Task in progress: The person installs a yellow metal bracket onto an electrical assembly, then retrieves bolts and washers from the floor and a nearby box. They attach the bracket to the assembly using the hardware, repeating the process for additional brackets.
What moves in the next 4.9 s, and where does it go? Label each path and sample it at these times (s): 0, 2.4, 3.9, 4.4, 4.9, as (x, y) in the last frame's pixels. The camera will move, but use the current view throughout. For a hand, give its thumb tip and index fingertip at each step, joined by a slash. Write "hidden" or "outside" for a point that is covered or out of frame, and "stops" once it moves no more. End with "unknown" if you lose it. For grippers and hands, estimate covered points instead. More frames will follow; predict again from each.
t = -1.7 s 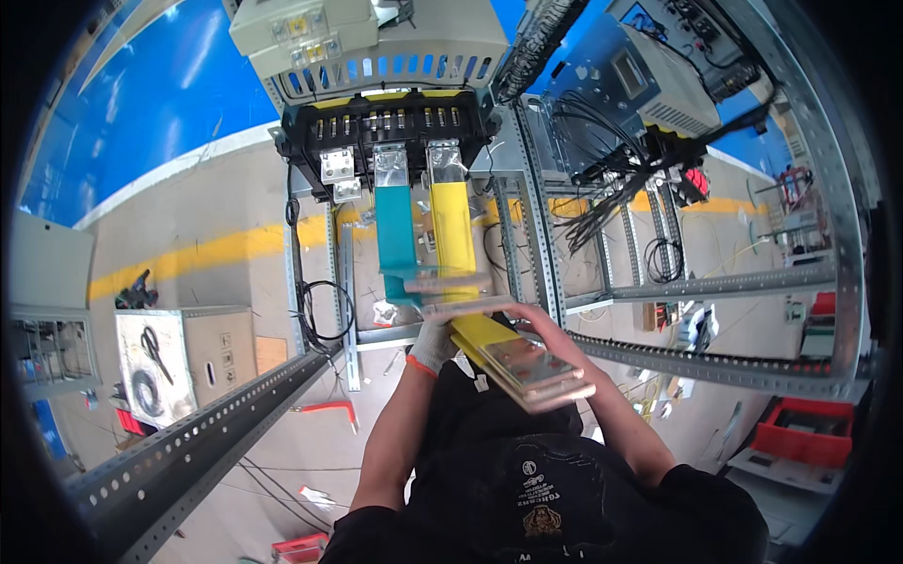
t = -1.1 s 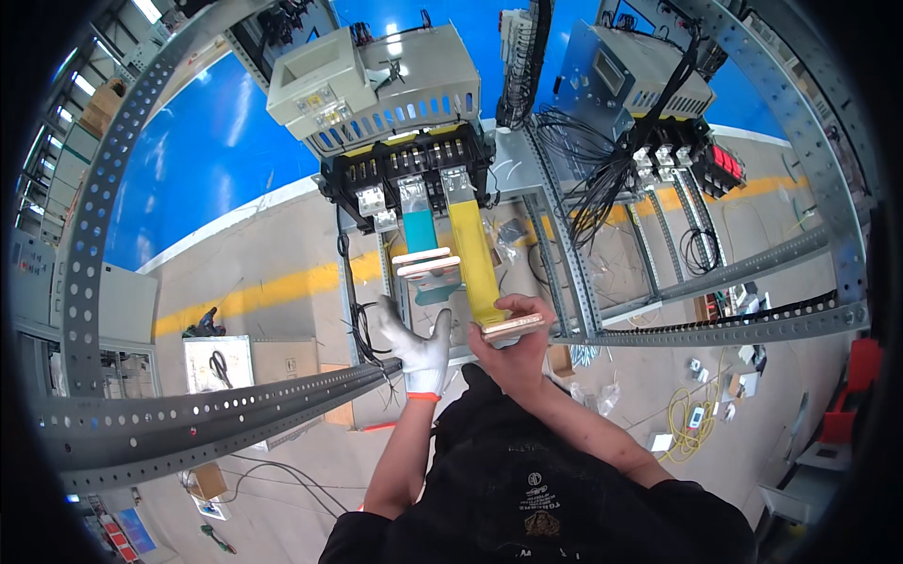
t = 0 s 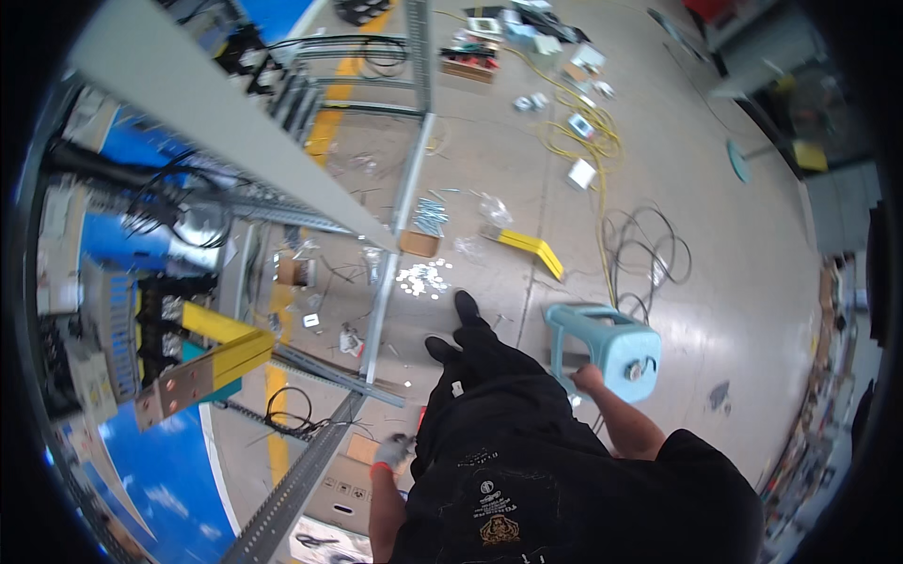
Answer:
yellow L-shaped busbar bracket: (533, 247) (501, 140) (503, 121) (475, 143) (475, 143)
left hand: (414, 441)/(406, 436) (240, 254)/(217, 265) unknown
right hand: (567, 375)/(576, 380) (528, 159)/(525, 144) (473, 140)/(464, 134) (447, 189)/(441, 180) (437, 191)/(434, 191)

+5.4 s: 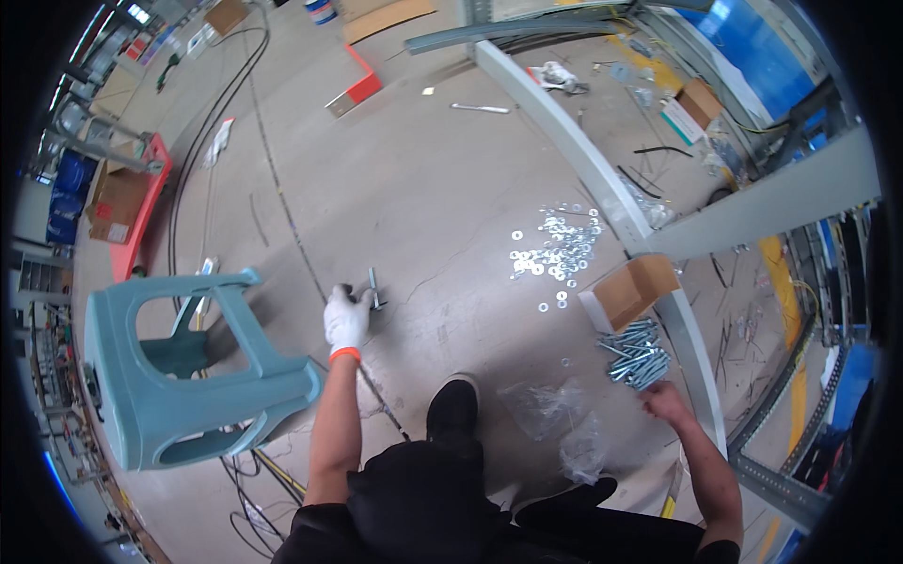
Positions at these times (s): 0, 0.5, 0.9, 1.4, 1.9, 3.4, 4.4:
small steel washers and nuts: hidden hidden (568, 221) (560, 222) (555, 223) (541, 529) hidden
left hand: (368, 293)/(351, 291) (373, 319)/(362, 317) (423, 336)/(417, 315) (421, 337)/(418, 318) (421, 338)/(419, 318) (381, 443)/(382, 440) (39, 313)/(59, 332)
right hand: (640, 394)/(643, 399) (575, 345)/(582, 348) (574, 232)/(570, 218) (568, 228)/(560, 222) (558, 228)/(559, 225) (534, 491)/(530, 494) unknown

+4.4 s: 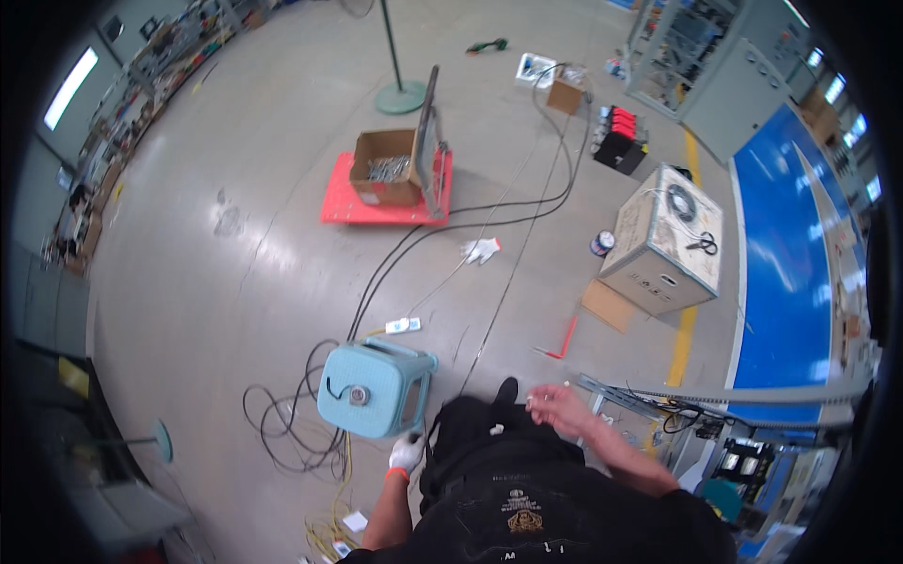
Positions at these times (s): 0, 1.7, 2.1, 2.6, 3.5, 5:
long steel bolts: hidden hidden (378, 196) (377, 189) (366, 167) (583, 314)
left hand: (422, 436)/(419, 437) (374, 187)/(374, 189) (381, 198)/(379, 199) (380, 190)/(378, 192) (370, 159)/(371, 162) (587, 319)/(582, 322)
right hand: (534, 399)/(529, 397) (421, 239)/(422, 253) (396, 234)/(395, 240) (376, 238)/(377, 248) (378, 226)/(376, 230) (515, 391)/(520, 388)

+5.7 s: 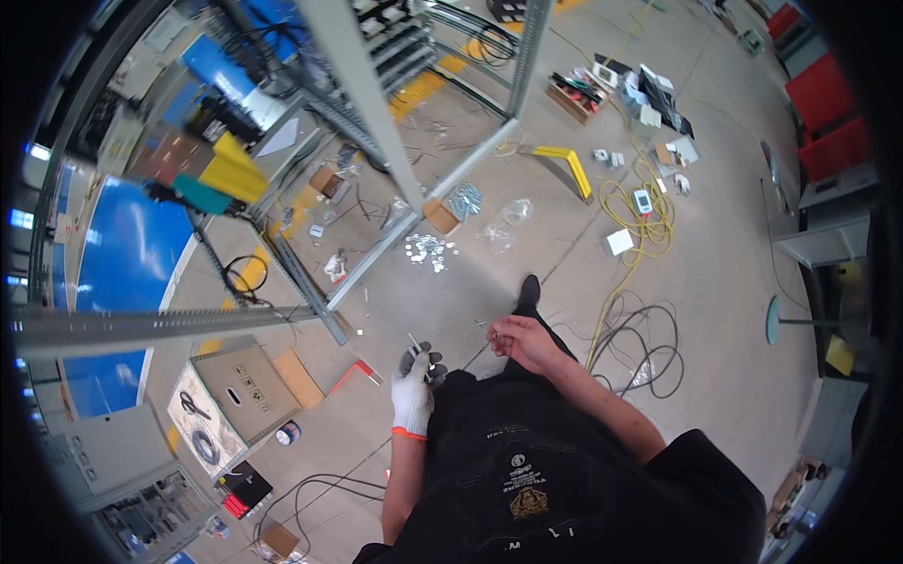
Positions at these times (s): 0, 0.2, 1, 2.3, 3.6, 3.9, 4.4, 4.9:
yellow L-shaped busbar bracket: (567, 157) (567, 157) (567, 157) (567, 157) (565, 155) (561, 155) (587, 169) (588, 102)
long steel bolts: (420, 354) (500, 294) (443, 296) (459, 251) (447, 203) (443, 212) (454, 223) (543, 151)
small steel washers and nuts: (492, 336) hidden hidden (455, 245) hidden hidden hidden hidden
left hand: (423, 351)/(427, 345) (503, 292)/(504, 287) (444, 293)/(442, 299) (460, 250)/(455, 249) (453, 201)/(449, 205) (450, 211)/(446, 214) (461, 222)/(460, 226) (529, 150)/(537, 149)
right hand: (499, 321)/(491, 327) (529, 265)/(539, 291) (519, 163)/(537, 168) (454, 244)/(456, 243) (547, 149)/(558, 156) (546, 151)/(549, 159) (576, 157)/(575, 166) (601, 70)/(595, 87)

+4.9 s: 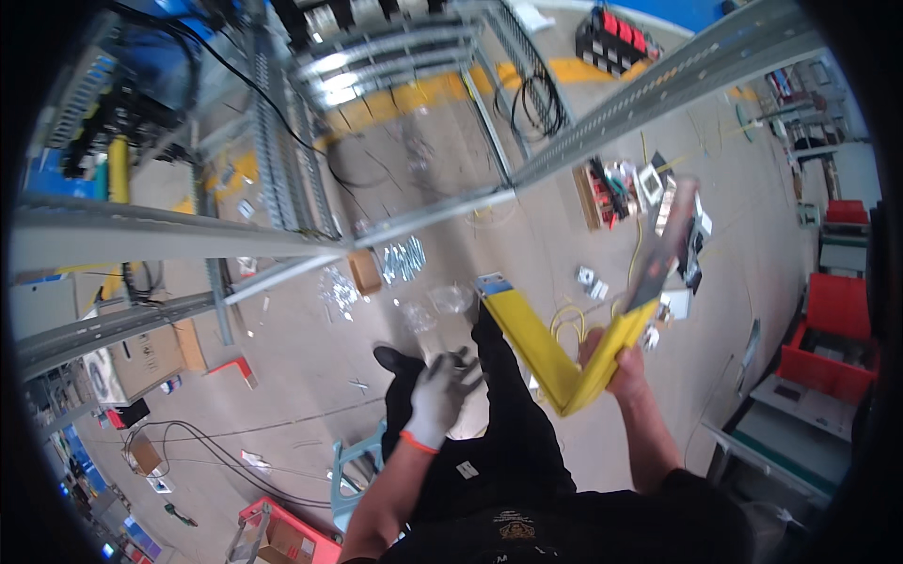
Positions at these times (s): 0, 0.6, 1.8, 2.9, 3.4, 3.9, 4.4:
yellow L-shaped busbar bracket: (559, 381) (641, 419) (620, 156) (498, 32) (469, 11) (465, 10) (455, 10)
left hand: (445, 357)/(458, 359) (558, 317)/(588, 304) (485, 92)/(517, 87) (454, 16)/(478, 21) (426, 8)/(454, 12) (423, 12)/(458, 11) (426, 17)/(463, 14)
right hand: (625, 350)/(596, 350) (737, 409)/(679, 396) (769, 226)/(749, 193) outside outside outside outside

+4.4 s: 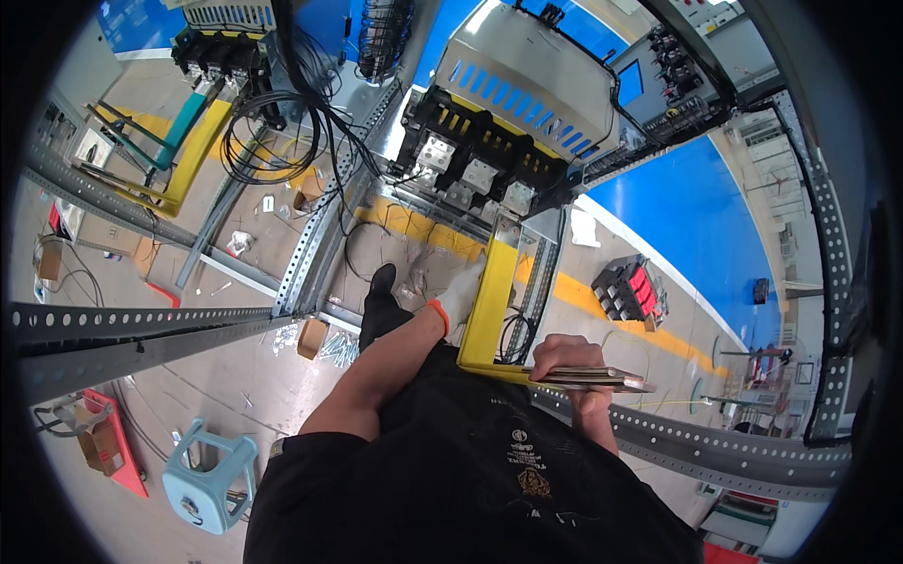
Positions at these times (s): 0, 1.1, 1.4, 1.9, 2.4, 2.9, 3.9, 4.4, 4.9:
yellow L-shaped busbar bracket: (481, 336) (486, 325) (484, 322) (488, 319) (469, 303) (487, 315) (487, 299) (486, 287) (487, 283)
left hand: (487, 257)/(511, 274) (496, 245)/(518, 257) (496, 239)/(518, 254) (495, 232)/(505, 236) (500, 227)/(497, 223) (498, 207)/(504, 210) (513, 218)/(523, 227) stops
right hand: (590, 414)/(534, 373) (634, 408)/(553, 361) (597, 397)/(550, 356) (596, 396)/(550, 358) (595, 403)/(546, 363) (587, 390)/(547, 362) (563, 374)/(541, 356) (561, 363)/(542, 349) (555, 359)/(548, 350)

